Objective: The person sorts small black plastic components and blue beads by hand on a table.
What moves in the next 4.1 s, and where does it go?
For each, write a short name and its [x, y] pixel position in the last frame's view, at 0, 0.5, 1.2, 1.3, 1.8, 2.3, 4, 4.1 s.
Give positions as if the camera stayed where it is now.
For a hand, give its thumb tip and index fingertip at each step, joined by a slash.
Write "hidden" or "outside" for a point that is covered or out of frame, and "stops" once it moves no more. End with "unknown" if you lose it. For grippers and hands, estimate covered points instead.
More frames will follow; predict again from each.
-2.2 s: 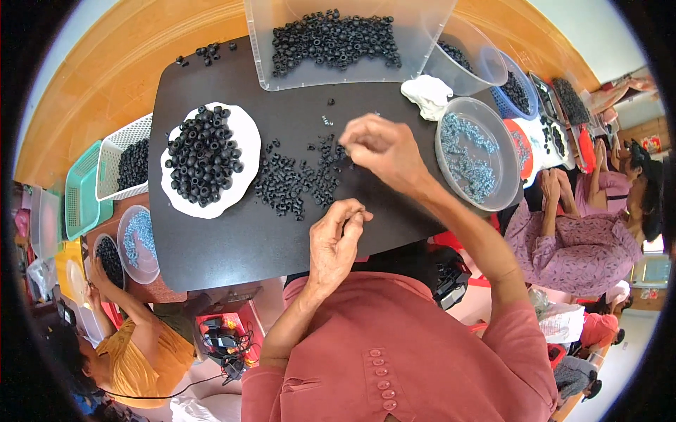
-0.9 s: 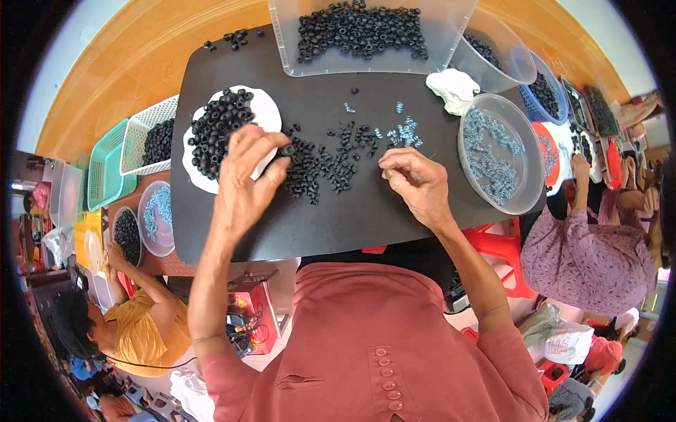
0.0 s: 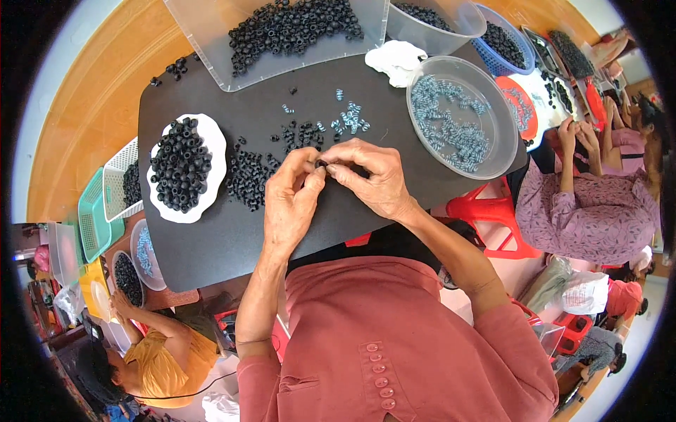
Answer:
round black plastic shell: [320, 165] [319, 166] [324, 166] [324, 168] [322, 194] [323, 188] [315, 184] [315, 184]
small black plastic plug: [293, 91] [293, 91] [293, 91] [293, 91] [293, 91] [315, 88] hidden hidden
small blue spring: [326, 163] [325, 165] [325, 165] [324, 166] [323, 193] [324, 187] hidden hidden
left hand: [317, 173]/[318, 157] [317, 174]/[318, 159] [324, 174]/[324, 160] [324, 175]/[325, 164] [324, 199]/[323, 190] [323, 195]/[323, 185] [313, 189]/[316, 175] [312, 189]/[315, 174]
right hand: [334, 169]/[327, 159] [336, 167]/[329, 157] [337, 168]/[333, 160] [335, 170]/[331, 161] [306, 97]/[295, 89] [318, 97]/[310, 90] [326, 192]/[312, 177] [327, 193]/[312, 176]

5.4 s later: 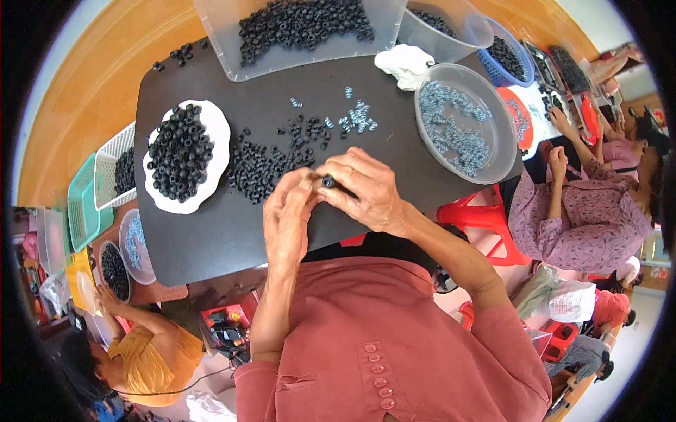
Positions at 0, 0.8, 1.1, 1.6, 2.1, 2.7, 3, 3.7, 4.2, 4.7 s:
round black plastic shell: hidden hidden hidden hidden hidden hidden hidden [229, 146] [281, 169] [300, 173]
left hand: [302, 183]/[313, 174] [319, 191]/[326, 186] [324, 191]/[330, 186] [322, 190]/[329, 185] [323, 190]/[329, 185] [330, 194]/[335, 186] [331, 194]/[337, 185] [312, 190]/[320, 181] [287, 181]/[276, 163] [304, 184]/[294, 168]
right hand: [321, 194]/[322, 174] [328, 77]/[322, 65] [301, 101]/[292, 93] [320, 104]/[310, 98] [309, 121]/[300, 115] [239, 129]/[227, 122] [217, 147]/[207, 137] [235, 152]/[224, 138] [288, 169]/[282, 162] [310, 168]/[300, 164]

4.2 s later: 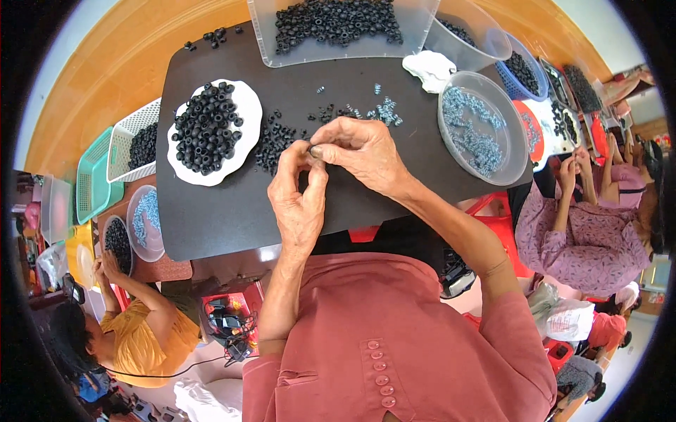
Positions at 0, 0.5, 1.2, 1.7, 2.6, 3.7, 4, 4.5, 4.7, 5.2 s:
round black plastic shell: [312, 150] [329, 157] [331, 160] [334, 166] [331, 166] [332, 167] [329, 167] [323, 167] [325, 167] [332, 159]
small blue spring: [320, 89] [320, 89] [320, 89] [320, 89] [320, 89] [319, 89] [330, 93] [324, 163] hidden hidden
left hand: [316, 162]/[308, 144] [332, 168]/[323, 152] [333, 170]/[328, 154] [333, 176]/[328, 160] [327, 173]/[334, 161] [327, 174]/[333, 163] [326, 172]/[332, 163] [321, 170]/[325, 159] [321, 169]/[325, 159] [332, 167]/[335, 160]
right hand: [320, 151]/[314, 143] [339, 152]/[329, 149] [341, 159]/[333, 152] [342, 160]/[342, 167] [338, 176]/[331, 158] [330, 88]/[320, 83] [337, 98]/[332, 91] [335, 166]/[325, 158] [334, 167]/[323, 159] [339, 163]/[336, 156]

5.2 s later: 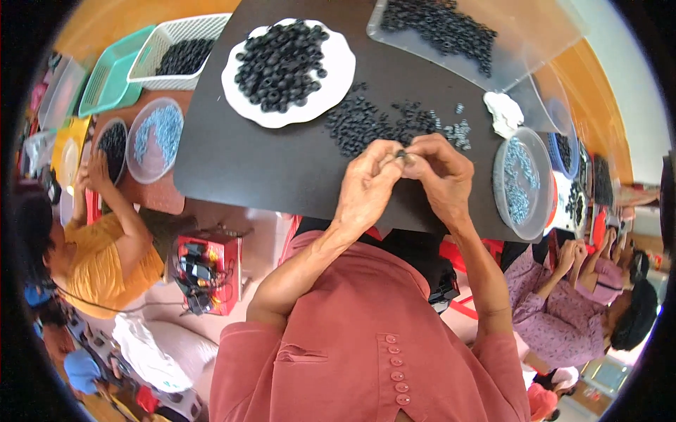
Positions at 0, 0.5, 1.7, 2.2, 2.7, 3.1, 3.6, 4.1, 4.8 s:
round black plastic shell: [401, 155] [411, 163] [409, 168] [416, 164] [408, 164] [398, 159] [383, 160] [367, 149] [359, 141]
small black plastic plug: hidden hidden hidden [371, 87] [394, 106] [405, 156] [408, 158] stops
left hand: [397, 162]/[401, 156] [405, 170]/[412, 162] [405, 176]/[409, 167] [414, 173]/[417, 164] [403, 172]/[408, 160] [394, 164]/[404, 158] [382, 164]/[387, 156] [364, 152]/[370, 143] [356, 144]/[362, 133]
right hand: [408, 162]/[409, 154] [389, 108]/[387, 104] [372, 88]/[366, 78] [378, 90]/[369, 80] [403, 112]/[398, 104] [412, 161]/[408, 154] [406, 165]/[405, 156] [411, 169]/[415, 160] [411, 172]/[417, 164]

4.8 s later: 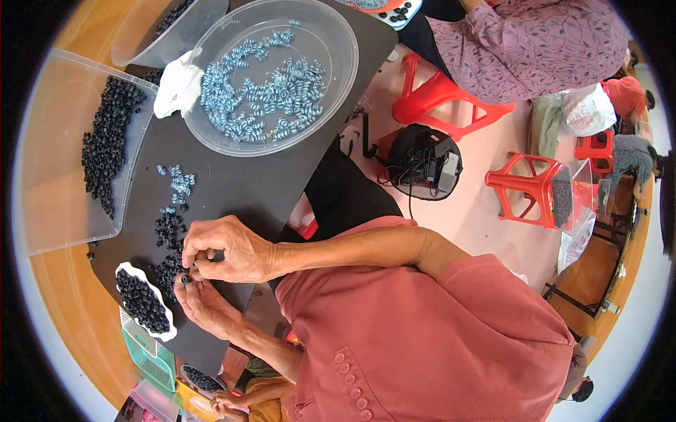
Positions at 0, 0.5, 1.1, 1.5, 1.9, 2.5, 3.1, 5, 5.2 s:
round black plastic shell: [186, 280] [192, 275] [201, 265] [201, 267] [195, 268] [200, 263] [200, 260] hidden hidden
left hand: [186, 286]/[181, 273] [194, 282]/[186, 269] [202, 273]/[197, 262] [205, 268]/[200, 257] [200, 274]/[195, 260] [202, 270]/[197, 259] [201, 269]/[197, 256] [188, 283]/[184, 269] [185, 284]/[180, 271]
right hand: [201, 268]/[193, 263] [200, 264]/[192, 258] [203, 259]/[192, 259] [204, 262]/[192, 264] [207, 270]/[186, 267] [211, 264]/[187, 260] [209, 264]/[185, 259] [222, 260]/[226, 254] [226, 266]/[238, 259]

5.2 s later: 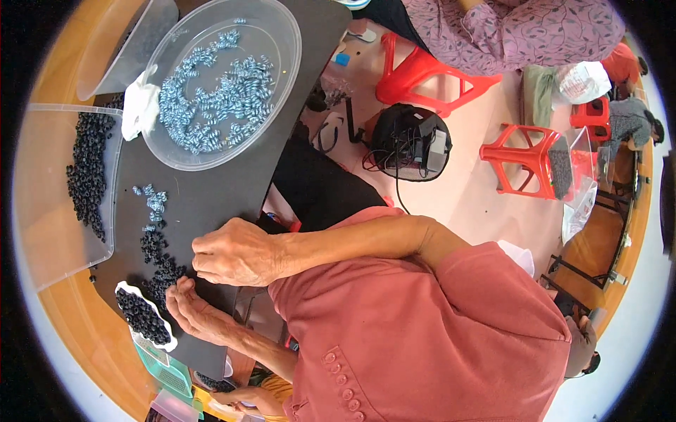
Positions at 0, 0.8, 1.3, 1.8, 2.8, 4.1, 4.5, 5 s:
small blue spring: hidden hidden hidden hidden [156, 207] [181, 231] stops
left hand: [176, 296]/[171, 284] [173, 297]/[170, 288] [183, 290]/[178, 284] [186, 283]/[185, 274] [190, 279]/[187, 270] [188, 281]/[185, 272] [150, 309]/[139, 303] [148, 302]/[138, 295]
right hand: [208, 276]/[218, 269] [210, 283]/[217, 272] [217, 274]/[214, 269] [174, 214]/[164, 211] [161, 203]/[156, 199] [185, 230]/[179, 230] stops

